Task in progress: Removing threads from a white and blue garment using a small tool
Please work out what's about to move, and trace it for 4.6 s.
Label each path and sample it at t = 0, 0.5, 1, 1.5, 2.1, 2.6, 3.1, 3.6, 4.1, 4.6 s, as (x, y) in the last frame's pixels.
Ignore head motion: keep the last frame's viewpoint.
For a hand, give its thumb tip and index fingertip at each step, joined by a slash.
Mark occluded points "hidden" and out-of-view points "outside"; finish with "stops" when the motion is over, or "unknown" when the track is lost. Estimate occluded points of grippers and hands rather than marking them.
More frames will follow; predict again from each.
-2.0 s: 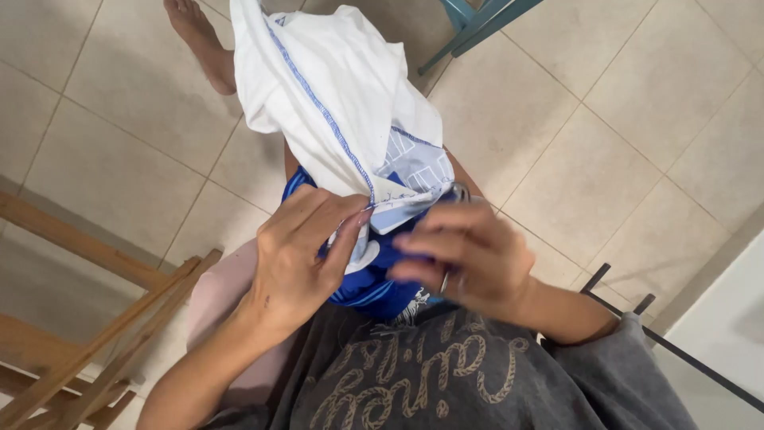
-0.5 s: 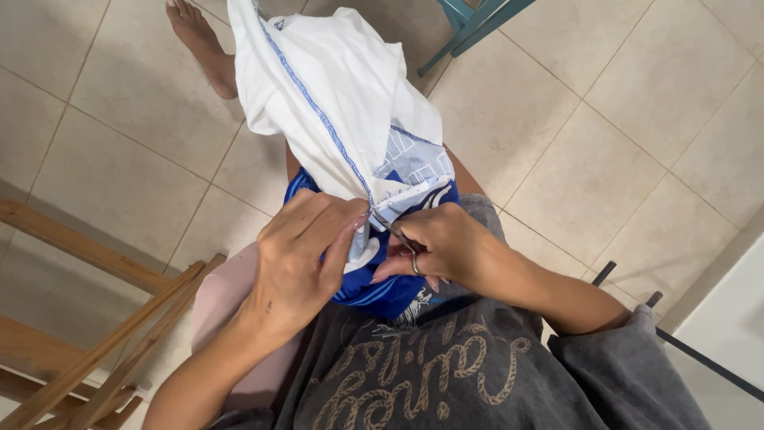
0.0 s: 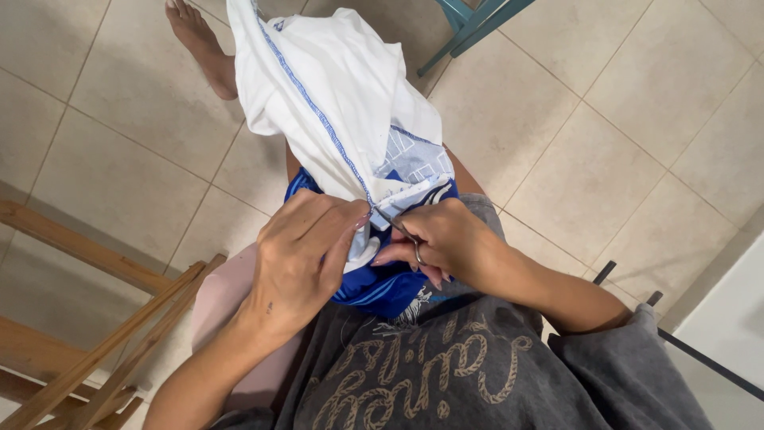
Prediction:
white and blue garment: (352, 149) (355, 152) (357, 152) (357, 152) (357, 151) (354, 140) (362, 147) (362, 161) stops
small metal scissors: (403, 234) (403, 236) (408, 239) (408, 234) (448, 178) (471, 243) (463, 278) (411, 251) stops
left hand: (356, 214)/(366, 213) (352, 215)/(370, 217) (356, 216)/(369, 215) (355, 217)/(370, 220) (350, 215)/(358, 212) (377, 265)/(386, 265) (383, 230)/(390, 225) (377, 237)/(385, 235) stops
right hand: (391, 252)/(411, 258) (380, 283)/(408, 269) (388, 286)/(407, 276) (390, 268)/(440, 266) (398, 184)/(398, 177) (412, 244)/(407, 237) (419, 310)/(417, 255) (395, 299)/(430, 270) (394, 293)/(407, 266) (397, 288)/(427, 279)

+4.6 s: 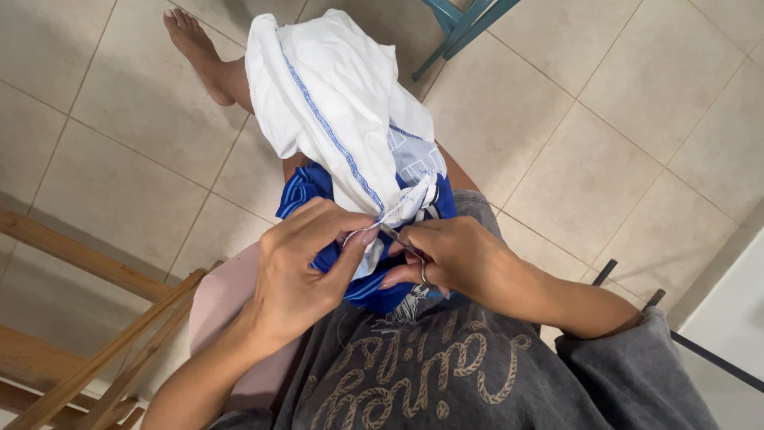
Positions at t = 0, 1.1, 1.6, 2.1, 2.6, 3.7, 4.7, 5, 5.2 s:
small metal scissors: (406, 244) (408, 245) (406, 245) (408, 246) (408, 249) (410, 247) (412, 242) (444, 223) (440, 208)
right hand: (391, 281)/(420, 272) (389, 282)/(413, 281) (391, 279)/(429, 279) (394, 281)/(429, 279) (393, 291)/(424, 285) (402, 279)/(430, 282) (395, 276)/(425, 275) (393, 247)/(394, 197) (390, 210)/(396, 198)

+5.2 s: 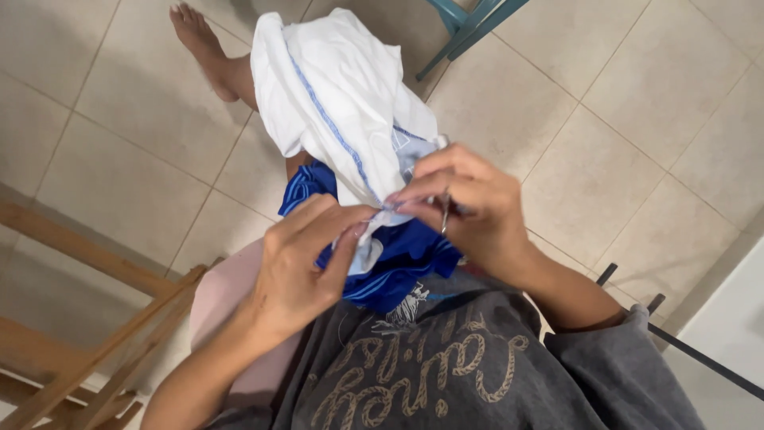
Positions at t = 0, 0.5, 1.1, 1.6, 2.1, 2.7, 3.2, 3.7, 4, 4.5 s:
small metal scissors: (445, 209) (444, 197) (401, 243) stops
right hand: (395, 210)/(401, 198) (391, 210)/(391, 194) (375, 298)/(384, 246) (375, 274)/(395, 238) (385, 293)/(418, 268) (378, 270)/(415, 256) (381, 281)/(419, 258) (381, 284)/(418, 259) (390, 285)/(425, 274) (384, 285)/(418, 264)

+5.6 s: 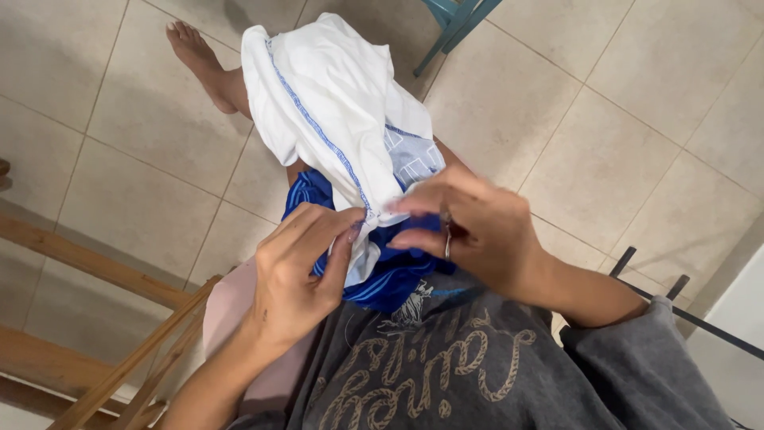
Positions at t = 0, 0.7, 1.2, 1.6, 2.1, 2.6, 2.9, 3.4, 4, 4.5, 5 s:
small metal scissors: (446, 229) (430, 210) (483, 194) (404, 244) (400, 240) (405, 245) (404, 244) (405, 244) (432, 224) (428, 211) (397, 255)
left hand: (350, 227)/(360, 214) (360, 209)/(354, 202) (366, 227)/(371, 220) (362, 232)/(364, 218) (360, 232)/(364, 220) (361, 231)/(370, 220) (361, 231)/(370, 224) (357, 231)/(366, 225) (356, 231)/(364, 220) (379, 229)/(357, 209) (357, 218)/(357, 210)
right hand: (394, 247)/(397, 212) (378, 212)/(379, 199) (435, 188)/(442, 155) (388, 290)/(401, 253) (385, 284)/(404, 252) (389, 292)/(400, 268) (387, 287)/(412, 268) (388, 288)/(410, 269) (383, 242)/(382, 192) (382, 215)/(382, 205) (374, 292)/(399, 258)

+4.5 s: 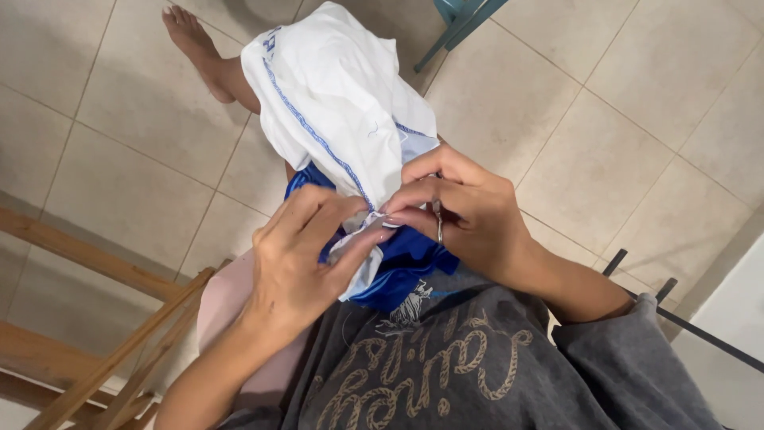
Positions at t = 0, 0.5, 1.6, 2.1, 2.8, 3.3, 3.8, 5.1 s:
white and blue garment: (356, 150) (357, 148) (355, 152) (357, 152) (357, 151) (349, 145) (341, 137) (349, 151)
small metal scissors: (437, 211) (400, 255) (397, 239) (401, 242) (410, 244) (436, 198) (424, 190) (402, 235)
left hand: (386, 228)/(364, 207) (364, 217)/(365, 208) (363, 226)/(369, 218) (359, 224)/(364, 220) (356, 221)/(361, 216) (339, 211)/(347, 198) (364, 220)/(363, 222) (362, 221)/(363, 214)
right hand: (390, 214)/(391, 204) (377, 291)/(402, 258) (373, 277)/(396, 253) (376, 277)/(409, 261) (389, 287)/(402, 273) (385, 180)/(389, 177) (372, 199)/(374, 190) (384, 262)/(408, 258)

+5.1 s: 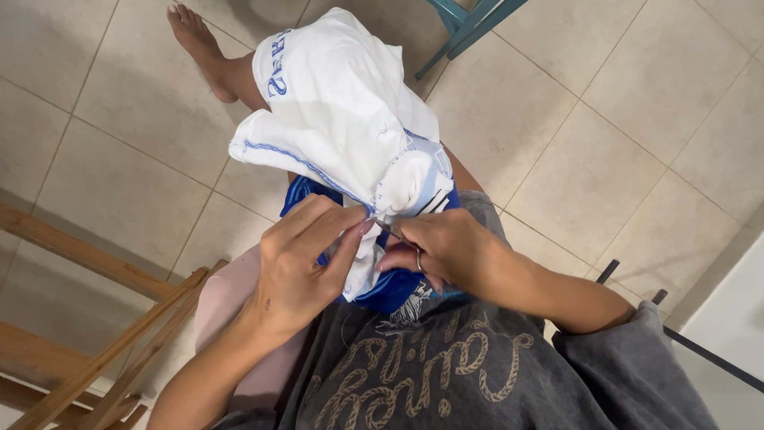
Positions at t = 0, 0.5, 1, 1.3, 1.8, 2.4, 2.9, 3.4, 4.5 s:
small metal scissors: (402, 238) (401, 236) (400, 238) (405, 242) (404, 237) (405, 238) (408, 243) (406, 238) (430, 221)
right hand: (385, 265)/(408, 261) (382, 262)/(400, 254) (379, 271)/(397, 257) (381, 275)/(400, 261) (383, 267)/(402, 255) (385, 266)/(405, 258) (380, 270)/(402, 259) (385, 262)/(404, 251) (381, 224)/(380, 210)

